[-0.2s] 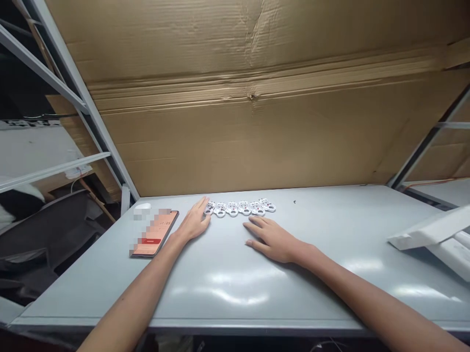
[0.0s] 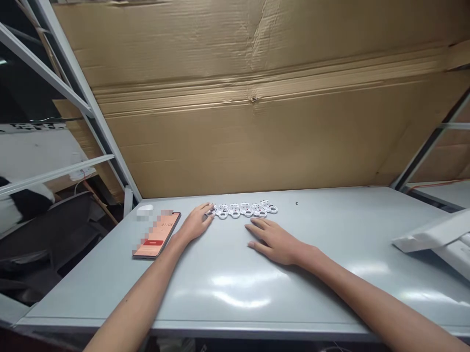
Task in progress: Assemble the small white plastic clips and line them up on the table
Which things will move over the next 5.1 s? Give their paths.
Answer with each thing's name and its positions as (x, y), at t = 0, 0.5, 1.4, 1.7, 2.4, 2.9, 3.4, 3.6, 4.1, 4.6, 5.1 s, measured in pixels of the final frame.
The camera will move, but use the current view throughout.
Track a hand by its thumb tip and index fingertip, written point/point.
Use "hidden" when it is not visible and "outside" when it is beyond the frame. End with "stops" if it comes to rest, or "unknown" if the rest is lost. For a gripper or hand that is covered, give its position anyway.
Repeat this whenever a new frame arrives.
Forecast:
white plastic clip: (210, 210) (220, 217) (248, 236) (247, 234) (246, 233) (246, 234) (247, 235) (247, 235) (211, 209) stops
white plastic clip: (222, 210) (222, 210) (222, 210) (222, 210) (222, 210) (222, 210) (222, 210) (222, 210) (222, 210) (222, 210) (227, 219)
left hand: (213, 214)/(215, 206) (228, 223)/(224, 206) (252, 246)/(249, 231) (253, 244)/(248, 231) (249, 243)/(247, 228) (249, 243)/(248, 224) (250, 247)/(252, 230) (252, 245)/(252, 234) (214, 212)/(216, 201) (214, 214)/(216, 202) (230, 228)/(234, 234)
right hand: (248, 244)/(245, 232) (249, 244)/(246, 231) (251, 232)/(249, 236) (252, 228)/(249, 235) (271, 210)/(267, 204) (282, 199)/(276, 201) (285, 215)/(284, 215) (277, 218)/(275, 214) (258, 235)/(252, 233) stops

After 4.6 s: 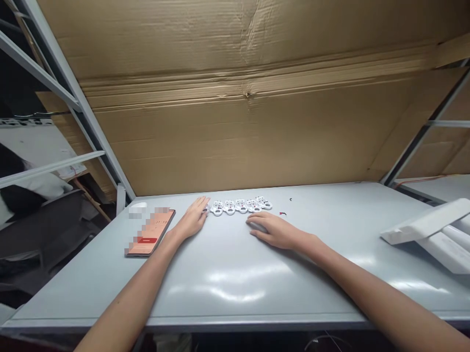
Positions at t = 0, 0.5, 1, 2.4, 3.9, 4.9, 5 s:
white plastic clip: (217, 207) (221, 217) (233, 228) (244, 232) (216, 208) stops
white plastic clip: (229, 206) (229, 206) (229, 206) (229, 206) (229, 206) (238, 229) (236, 227)
left hand: (208, 211)/(211, 200) (224, 225)/(228, 231) (233, 234)/(234, 218) (244, 238)/(246, 223) (216, 213)/(220, 208) (238, 232)/(242, 229) (238, 232)/(239, 224)
right hand: (252, 232)/(246, 232) (252, 232)/(245, 231) (251, 231)/(243, 229) (252, 211)/(250, 216) (278, 203)/(274, 205) (253, 231)/(248, 231) (253, 231)/(248, 230)

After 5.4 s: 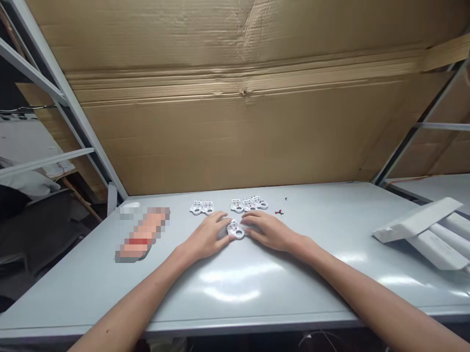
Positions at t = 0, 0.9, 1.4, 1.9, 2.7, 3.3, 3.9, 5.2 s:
white plastic clip: (236, 230) (240, 233) (240, 233) (240, 232) (238, 234) (223, 216) (220, 206) (220, 207)
white plastic clip: (237, 205) (237, 205) (237, 205) (237, 205) (237, 205) (237, 205) (237, 205) (237, 228)
right hand: (246, 230)/(239, 229) (248, 209)/(246, 212) (254, 216)/(246, 206) (259, 205)/(254, 202) (279, 206)/(273, 209) (247, 231)/(239, 229) (242, 228)/(236, 213) (243, 228)/(240, 231)

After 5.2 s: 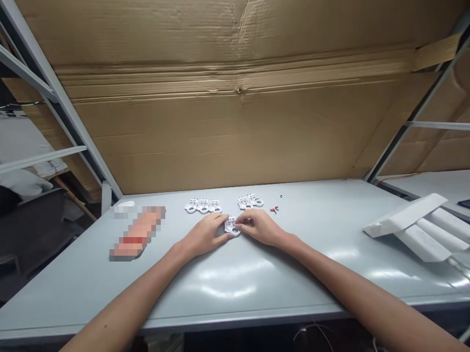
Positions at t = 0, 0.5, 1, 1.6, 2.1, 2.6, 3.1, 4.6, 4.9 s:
white plastic clip: (232, 226) (233, 228) (233, 228) (234, 228) (233, 222) (226, 208) stops
white plastic clip: (245, 202) (245, 202) (245, 202) (245, 202) (245, 202) (245, 202) (243, 202) (232, 229) (233, 229)
left hand: (235, 235)/(233, 224) (234, 235)/(233, 221) (233, 235)/(233, 221) (236, 241)/(237, 237) (238, 258)/(242, 236) (233, 239)/(233, 216) (231, 238)/(233, 229) (232, 239)/(232, 224) (233, 236)/(234, 226)
right hand: (238, 225)/(235, 228) (241, 213)/(236, 215) (258, 199)/(252, 199) (275, 201)/(267, 192) (254, 212)/(249, 213) (246, 230)/(240, 227) (245, 222)/(239, 211) (238, 227)/(234, 230) (239, 224)/(233, 228)

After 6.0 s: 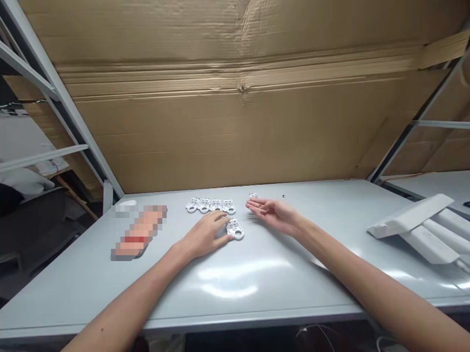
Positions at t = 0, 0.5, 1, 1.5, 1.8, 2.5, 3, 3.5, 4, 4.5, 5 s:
white plastic clip: (235, 230) (236, 229) (234, 229) (236, 228) (241, 219) (240, 205) stops
white plastic clip: (253, 196) (253, 196) (253, 196) (253, 196) (253, 196) (253, 196) (253, 196) (254, 198) (254, 205) (258, 207) (233, 226)
left hand: (234, 237)/(234, 224) (232, 236)/(233, 222) (226, 233)/(230, 225) (232, 232)/(236, 225) (230, 229)/(230, 215) (232, 228)/(232, 212) (231, 227)/(232, 212) (230, 225)/(231, 212) (231, 230)/(234, 233) (230, 230)/(234, 231) (226, 224)/(229, 213)
right hand: (260, 211)/(252, 199) (264, 197)/(259, 193) (277, 202)/(270, 198) (241, 234)/(231, 224) (244, 223)/(235, 218) (236, 230)/(235, 212) (234, 227)/(234, 207) (239, 220)/(240, 202) (256, 213)/(253, 213) (260, 214)/(254, 206) (238, 232)/(229, 219)

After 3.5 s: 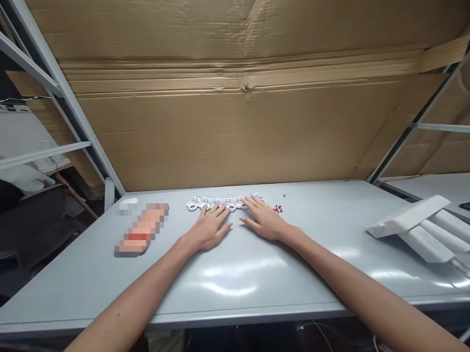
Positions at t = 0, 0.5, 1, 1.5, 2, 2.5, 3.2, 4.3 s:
white plastic clip: (257, 197) (256, 204) (261, 206) (238, 223) stops
left hand: (232, 224)/(233, 210) (233, 228)/(236, 231) (232, 228)/(236, 229) (229, 222)/(231, 212) (235, 232)/(235, 219) (237, 232)/(236, 222) stops
right hand: (241, 219)/(241, 201) (258, 211)/(255, 212) (261, 213)/(256, 205) (240, 230)/(232, 217) (245, 224)/(238, 227) (244, 221)/(238, 225) (252, 197)/(250, 196) (256, 200)/(251, 199)

